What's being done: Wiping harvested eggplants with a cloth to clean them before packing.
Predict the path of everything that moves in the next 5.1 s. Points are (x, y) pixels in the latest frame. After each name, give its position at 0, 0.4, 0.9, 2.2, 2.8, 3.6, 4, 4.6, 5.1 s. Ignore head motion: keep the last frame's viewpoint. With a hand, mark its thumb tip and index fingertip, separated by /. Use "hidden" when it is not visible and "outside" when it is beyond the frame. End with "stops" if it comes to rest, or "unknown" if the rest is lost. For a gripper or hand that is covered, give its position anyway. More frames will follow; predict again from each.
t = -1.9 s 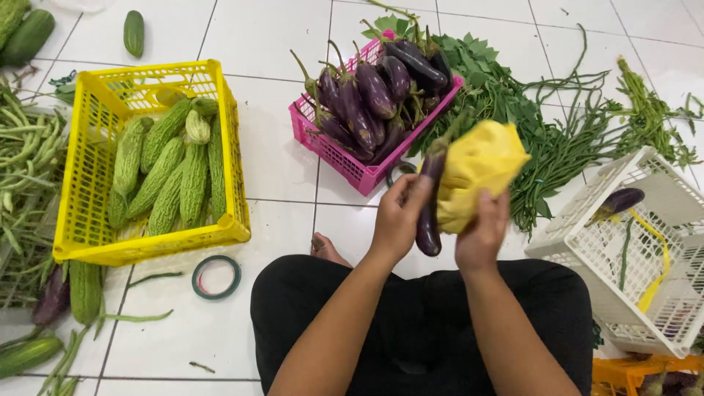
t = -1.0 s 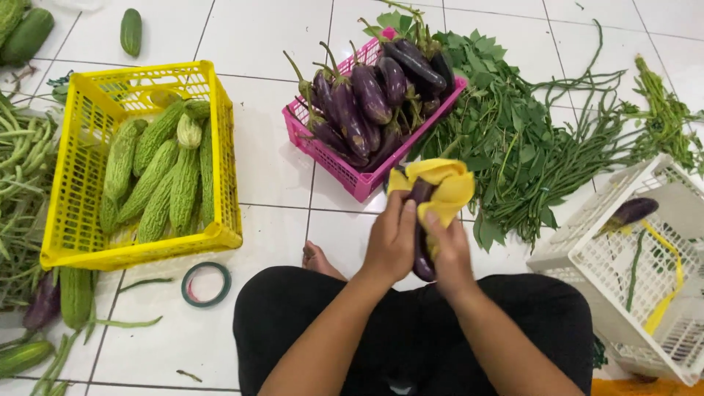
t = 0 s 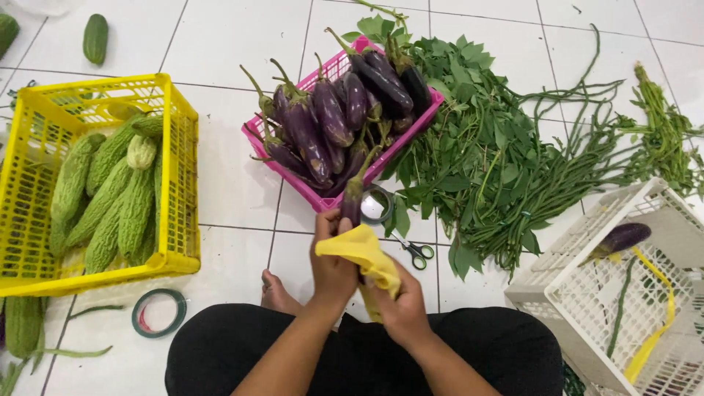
yellow cloth: (365, 260) (412, 255) (468, 225) (408, 263) (341, 272) (381, 264) (455, 243) (417, 261) (375, 280)
slender dark purple eggplant: (352, 211) (389, 257) (402, 235) (362, 196) (351, 205) (367, 211) (419, 272) (391, 250) (300, 148)
left hand: (347, 224)/(350, 216) (399, 254)/(398, 247) (413, 266)/(401, 230) (368, 233)/(359, 198) (383, 263)/(396, 248) (373, 267)/(370, 232) (409, 300)/(414, 268) (402, 263)/(393, 234) (327, 182)/(298, 164)
right hand: (369, 284)/(370, 255) (407, 266)/(398, 255) (475, 246)/(464, 223) (414, 260)/(407, 247) (352, 327)/(370, 262) (377, 305)/(388, 264) (437, 282)/(439, 256) (416, 270)/(405, 253) (395, 260)/(382, 259)

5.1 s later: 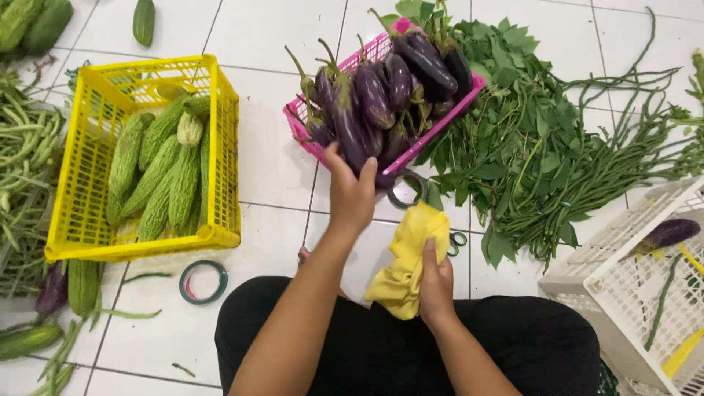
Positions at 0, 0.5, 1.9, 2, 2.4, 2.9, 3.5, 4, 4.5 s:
yellow cloth: (410, 262) (402, 255) (485, 291) (461, 285) (427, 283) (445, 283) (538, 275) (434, 261) (459, 242)
slender dark purple eggplant: (349, 126) (366, 84) (361, 112) stops
plump purple eggplant: (669, 233) (669, 233) (696, 231) (687, 229) (675, 229) (691, 239) (457, 284) (416, 205) (421, 204)
left hand: (375, 161)/(345, 142) (397, 132)/(375, 94) (450, 316)/(458, 299) (429, 315)/(436, 298) (405, 308)/(410, 296) (417, 307)/(423, 291) (438, 278)/(463, 240) (431, 228)/(408, 211) (438, 226)/(423, 211)
right hand: (432, 244)/(417, 243) (420, 242)/(408, 244) (688, 228)/(696, 237) (667, 224)/(681, 237) (655, 231)/(655, 241) outside/(676, 244) (471, 295)/(461, 278) (432, 291)/(436, 266) (494, 239)/(478, 222)

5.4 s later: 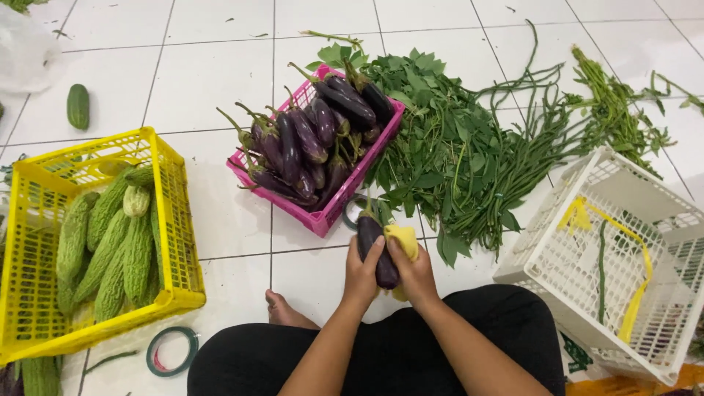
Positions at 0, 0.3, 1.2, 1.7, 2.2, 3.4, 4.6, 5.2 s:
yellow cloth: (403, 244) (381, 286) (393, 250) (400, 232) (404, 239) (411, 261) (406, 255) (417, 290)
plump purple eggplant: (376, 250) (366, 245) (341, 232) (384, 242) (395, 250) (387, 255) (381, 239) (389, 258)
left hand: (382, 236)/(380, 237) (379, 247)/(355, 224) (357, 226)/(344, 223) (374, 241)/(382, 242) (387, 247)/(392, 254) (410, 277)/(401, 240) (386, 253)/(371, 223) (411, 281)/(399, 259)
right hand: (387, 240)/(388, 249) (388, 263)/(367, 256) (412, 240)/(407, 233) (412, 245)/(402, 226) (421, 238)/(414, 227) (414, 237)/(398, 241) (420, 250)/(411, 222) (440, 260)/(417, 273)

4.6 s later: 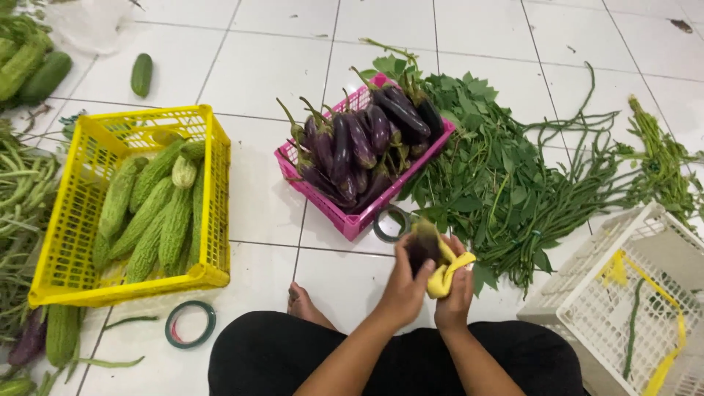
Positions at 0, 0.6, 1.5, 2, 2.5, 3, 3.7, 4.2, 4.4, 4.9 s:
yellow cloth: (445, 271) (448, 308) (422, 279) (441, 283) (437, 282) (444, 283) (438, 282) (451, 278) (455, 284) (414, 321)
plump purple eggplant: (424, 251) (432, 271) (393, 250) (417, 260) (427, 262) (440, 269) (434, 262) (431, 268) (443, 281) (407, 271)
left hand: (428, 265)/(415, 234) (455, 298)/(441, 274) (382, 252)/(393, 230) (417, 269)/(416, 250) (424, 277)/(423, 256) (442, 289)/(437, 261) (435, 280)/(428, 252) (440, 290)/(420, 257) (462, 300)/(446, 266) (436, 278)/(431, 268)
right hand: (462, 268)/(453, 239) (477, 282)/(450, 291) (412, 309)/(404, 290) (434, 307)/(440, 273) (440, 293)/(431, 272) (465, 280)/(452, 267) (449, 282)/(436, 264) (470, 275)/(446, 260) (466, 279)/(460, 269) (435, 274)/(413, 301)

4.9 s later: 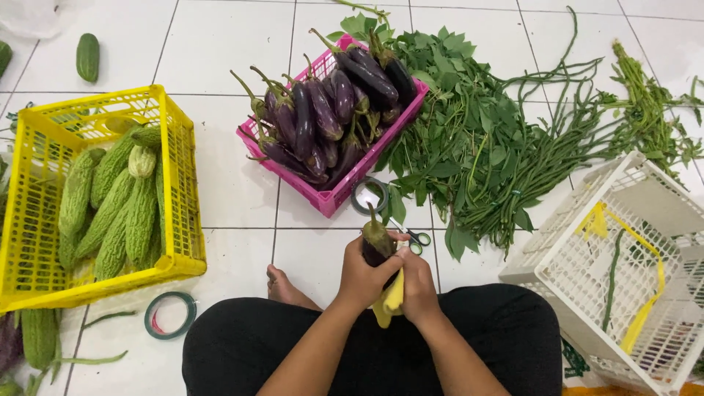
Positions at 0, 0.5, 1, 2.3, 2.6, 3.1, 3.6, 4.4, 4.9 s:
yellow cloth: (391, 297) (426, 239) (387, 249) (411, 220) (415, 245) (382, 247) (414, 271) (418, 261) (400, 280)
plump purple eggplant: (377, 249) (376, 243) (362, 229) (408, 246) (396, 241) (414, 236) (407, 237) (430, 233) (410, 238)
left hand: (407, 253)/(402, 242) (394, 243)/(370, 217) (383, 234)/(366, 213) (418, 274)/(404, 228) (414, 259)/(392, 233) (414, 265)/(405, 232) (420, 260)/(414, 240) (396, 250)/(406, 242) (428, 279)/(400, 233)
right hand: (409, 248)/(389, 277) (462, 241)/(440, 226) (392, 272)/(383, 242) (439, 244)/(421, 229) (434, 254)/(405, 241) (448, 238)/(415, 232) (435, 237)/(408, 232) (455, 234)/(428, 224) (437, 234)/(410, 231)

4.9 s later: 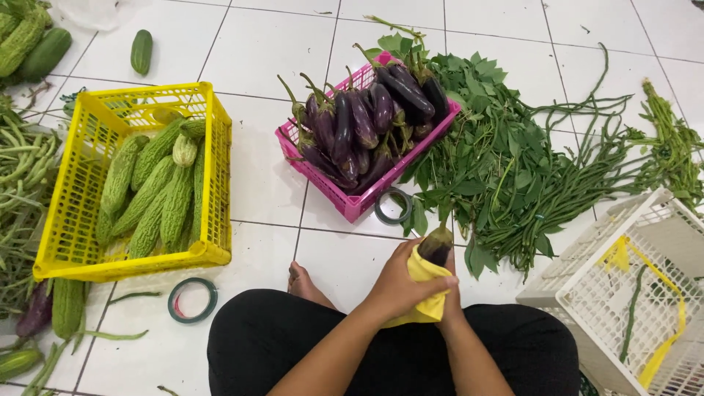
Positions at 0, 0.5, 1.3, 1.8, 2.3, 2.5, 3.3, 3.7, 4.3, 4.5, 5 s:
yellow cloth: (425, 289) (366, 282) (440, 300) (435, 294) (431, 274) (432, 278) (425, 261) (431, 274) (431, 271) (446, 260) (454, 253)
plump purple eggplant: (436, 251) (439, 255) (457, 258) (440, 246) (424, 233) (433, 238) (411, 225) (460, 247) (417, 249) (419, 253) (419, 255)
left hand: (455, 290)/(427, 245) (431, 283)/(422, 245) (460, 301)/(451, 266) (447, 276)/(441, 249) (431, 257)/(422, 231) (438, 264)/(429, 235) (425, 248)/(408, 219) (438, 261)/(436, 241) (430, 252)/(407, 228) (422, 250)/(415, 228) (449, 265)/(426, 236)
right hand: (462, 250)/(434, 244) (428, 261)/(432, 253) (476, 260)/(450, 234) (477, 249)/(446, 233) (457, 258)/(436, 245) (457, 261)/(439, 250) (436, 265)/(430, 241) (474, 253)/(446, 235) (453, 255)/(448, 231) (450, 257)/(438, 230) (452, 259)/(445, 247)

